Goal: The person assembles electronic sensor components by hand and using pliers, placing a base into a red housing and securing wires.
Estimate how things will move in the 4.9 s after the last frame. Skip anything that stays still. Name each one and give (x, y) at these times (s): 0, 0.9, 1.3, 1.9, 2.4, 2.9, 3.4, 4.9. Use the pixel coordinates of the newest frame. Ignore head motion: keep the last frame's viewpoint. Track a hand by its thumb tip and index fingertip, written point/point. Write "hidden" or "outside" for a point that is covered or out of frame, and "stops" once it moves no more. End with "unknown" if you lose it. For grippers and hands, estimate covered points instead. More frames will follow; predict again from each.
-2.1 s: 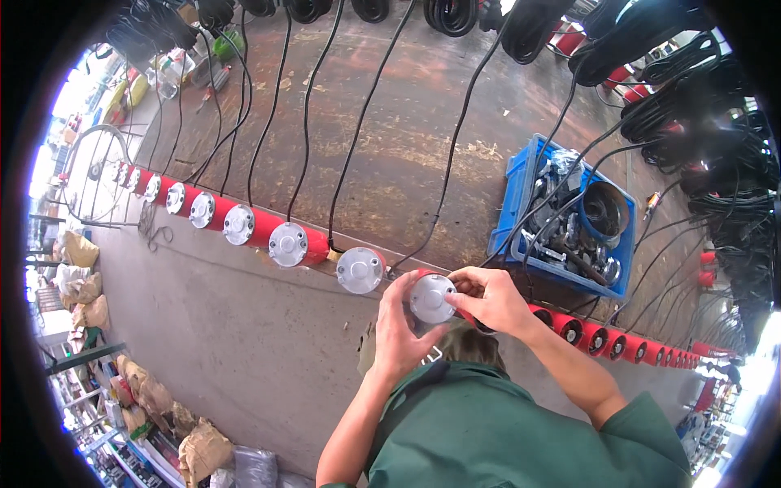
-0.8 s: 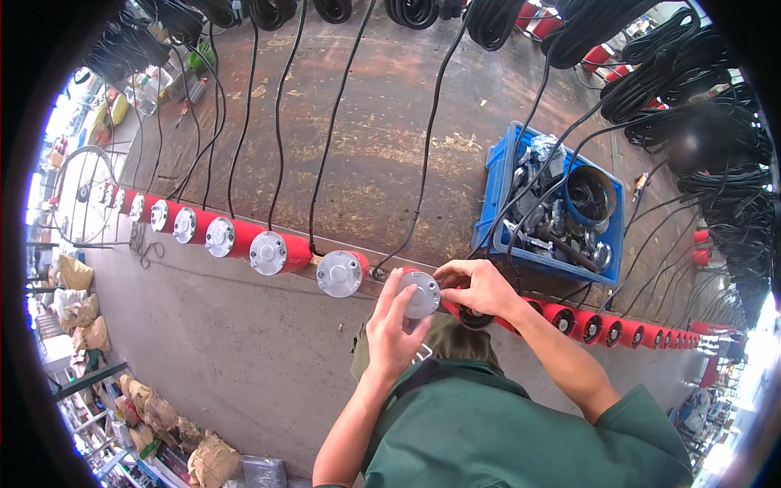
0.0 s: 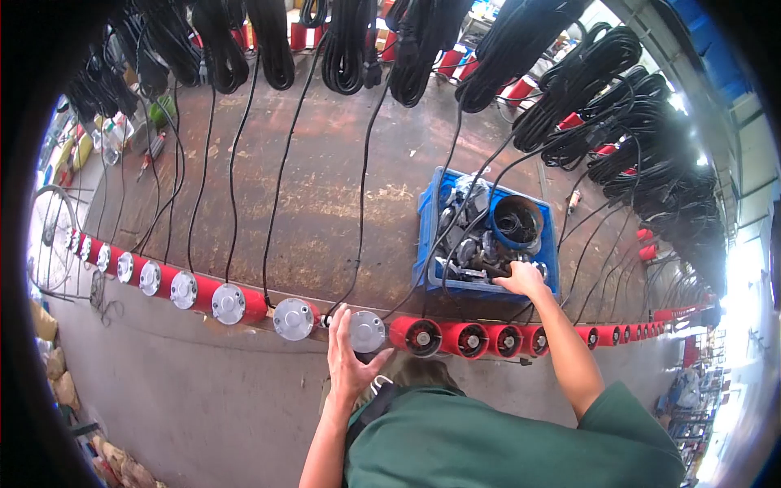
round silver end cap: (366, 332) (367, 329) (368, 330) (369, 329) (374, 325) (376, 322) (375, 323) (346, 339)
hammer: (494, 260) (397, 338) (398, 341) (401, 333) (401, 339) (396, 347) (397, 340) (473, 257)
left hand: (386, 348)/(347, 310) (390, 340)/(352, 309) (391, 340)/(352, 307) (395, 339)/(352, 306) (396, 340)/(353, 306) (399, 337)/(351, 301) (396, 335)/(354, 306) (356, 354)/(342, 313)
right hand: (498, 275)/(510, 269) (406, 351)/(414, 343) (406, 353)/(414, 346) (406, 349)/(412, 338) (410, 349)/(418, 336) (410, 353)/(416, 341) (410, 353)/(417, 344) (494, 275)/(515, 252)

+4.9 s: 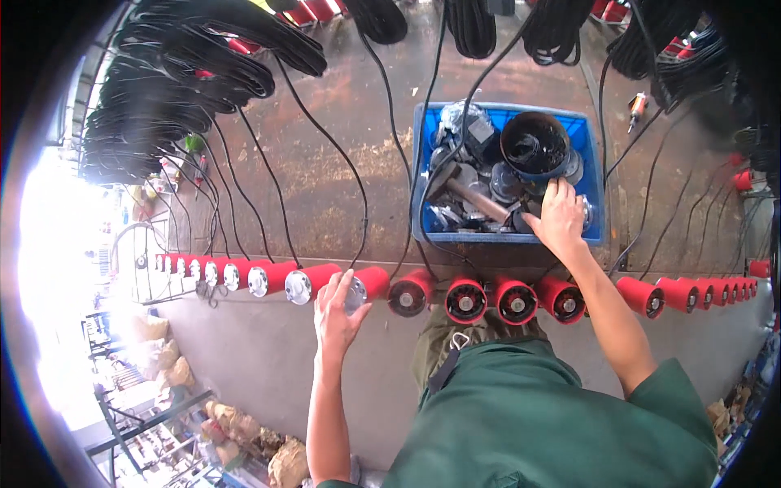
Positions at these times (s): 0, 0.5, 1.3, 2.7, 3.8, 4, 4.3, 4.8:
round silver end cap: (354, 294) (353, 290) (372, 285) (370, 284) (372, 284) stops
green and yellow screwdriver: hidden (529, 191) (419, 284) (401, 251) (410, 264) (391, 296) (406, 262) (376, 261)
left hand: (369, 306)/(350, 270) (368, 303)/(350, 268) (417, 332)/(408, 322) (396, 294)/(360, 266) (399, 293)/(361, 265) stops
right hand: (532, 212)/(556, 182) (537, 200)/(547, 184) (407, 302)/(427, 283) (421, 242)/(394, 238) (434, 288)/(424, 274) (401, 330)/(406, 321) (430, 274)/(409, 257) (404, 287)/(377, 263)

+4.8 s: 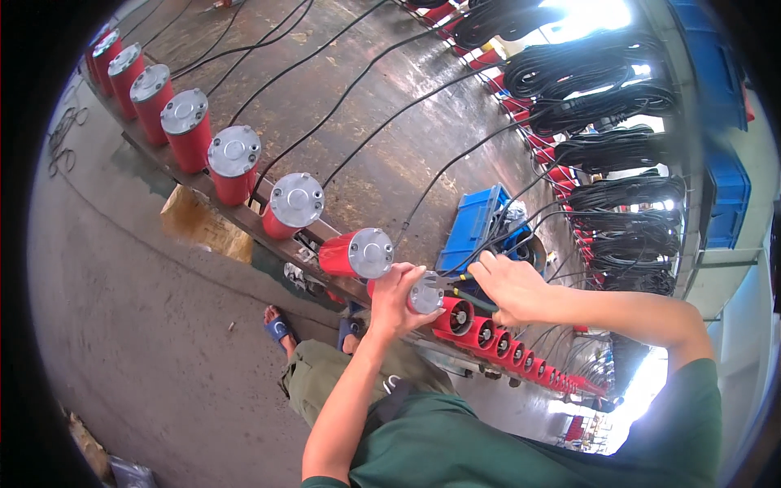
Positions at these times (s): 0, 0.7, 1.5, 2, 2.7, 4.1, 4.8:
green and yellow screwdriver: (467, 277) (453, 301) (454, 307) (449, 307) (444, 310) (518, 305) (513, 290)
left hand: (437, 310)/(422, 268) (439, 310)/(424, 268) (441, 308)/(426, 266) (439, 310)/(426, 268) (432, 311)/(421, 267) (504, 289)/(504, 282) (500, 283)/(505, 281)
right hand: (497, 308)/(483, 280) (480, 329)/(473, 317) (483, 332)/(473, 324) (471, 335)/(474, 326) (463, 341)/(462, 331) (522, 320)/(528, 295) (542, 340)/(549, 334)

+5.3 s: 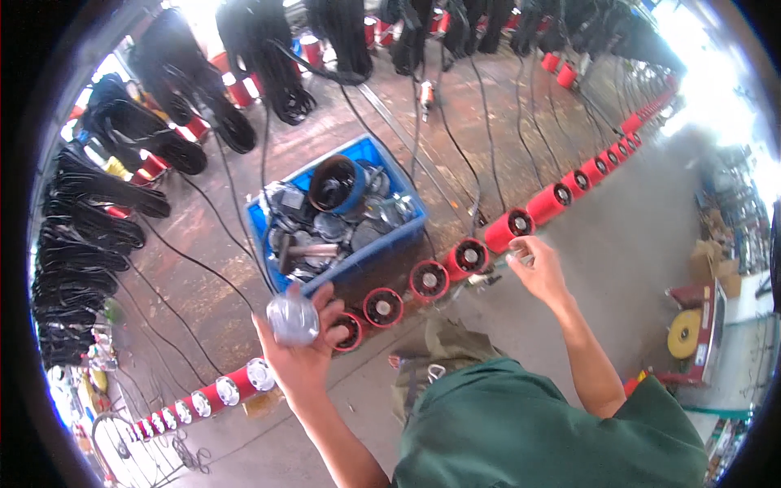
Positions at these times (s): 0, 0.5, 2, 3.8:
round silver end cap: (293, 320) hidden (316, 308) (291, 414)
left hand: (257, 311)/(293, 285) (368, 267)/(339, 238) (329, 329)/(296, 285) (274, 426)/(273, 404)
right hand: (509, 259)/(513, 244) (345, 186)/(341, 186) (335, 286)/(348, 275) (314, 361)/(297, 352)

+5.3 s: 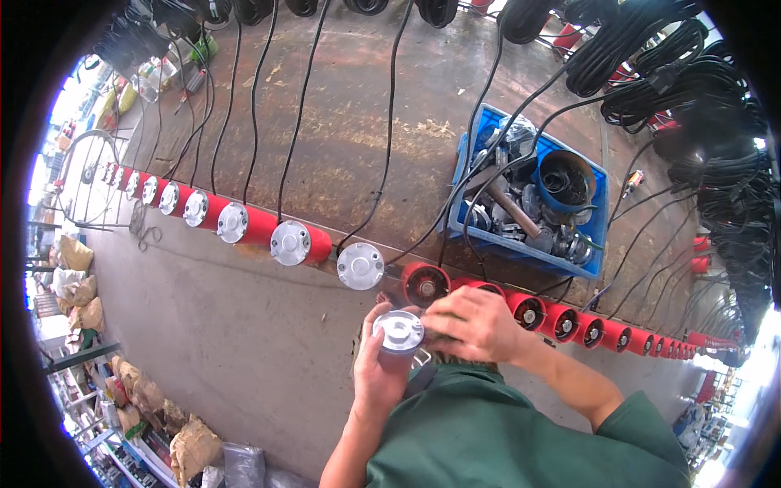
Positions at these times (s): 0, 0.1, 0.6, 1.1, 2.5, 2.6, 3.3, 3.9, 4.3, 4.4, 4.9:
round silver end cap: (398, 331) (412, 332) (428, 291) (430, 291) (429, 289) (437, 286) (434, 284) (435, 282) stops
hammer: (510, 207) (510, 207) (510, 207) (510, 207) (510, 207) (509, 194) (500, 308) (470, 302) (471, 294) stops
left hand: (377, 328)/(388, 303) (383, 325)/(404, 307) (431, 321)/(394, 274) (442, 316)/(407, 267) (445, 313)/(421, 270) (455, 312)/(423, 262) (452, 301)/(419, 258) (453, 301)/(419, 257) (456, 302)/(420, 257) stops
right hand: (434, 344)/(428, 318) (440, 349)/(433, 327) (448, 288)/(446, 275) (457, 282)/(453, 267) (485, 227)/(488, 217) (508, 203)/(522, 188) (486, 322)/(497, 314) (465, 318)/(479, 312) stops

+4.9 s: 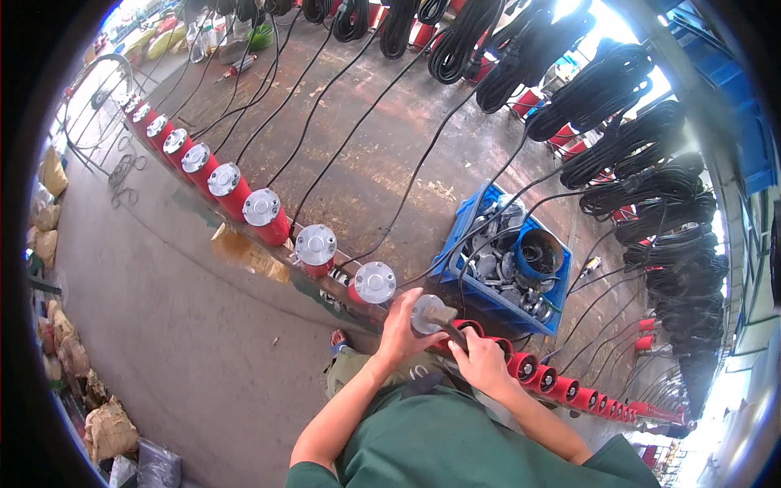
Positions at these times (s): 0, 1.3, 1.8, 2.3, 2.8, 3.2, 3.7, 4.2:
round silver end cap: (427, 314) (427, 315) (426, 314) (427, 314) (427, 317) (411, 315) (403, 314) (418, 316)
hammer: (451, 331) (448, 327) (443, 324) (455, 323) (465, 336) (498, 289) (503, 283) (503, 283)
left hand: (441, 335)/(419, 288) (440, 334)/(418, 289) (439, 336)/(417, 291) (445, 330)/(419, 287) (439, 333)/(418, 291) (427, 331)/(415, 293) (423, 322)/(401, 292) (431, 332)/(415, 290)
right hand: (451, 343)/(460, 342) (451, 342)/(459, 332) (453, 341)/(459, 335) (458, 339)/(465, 338) (449, 350)/(460, 344) (489, 302)/(495, 302) (522, 307)/(542, 278) (551, 322)/(552, 304)

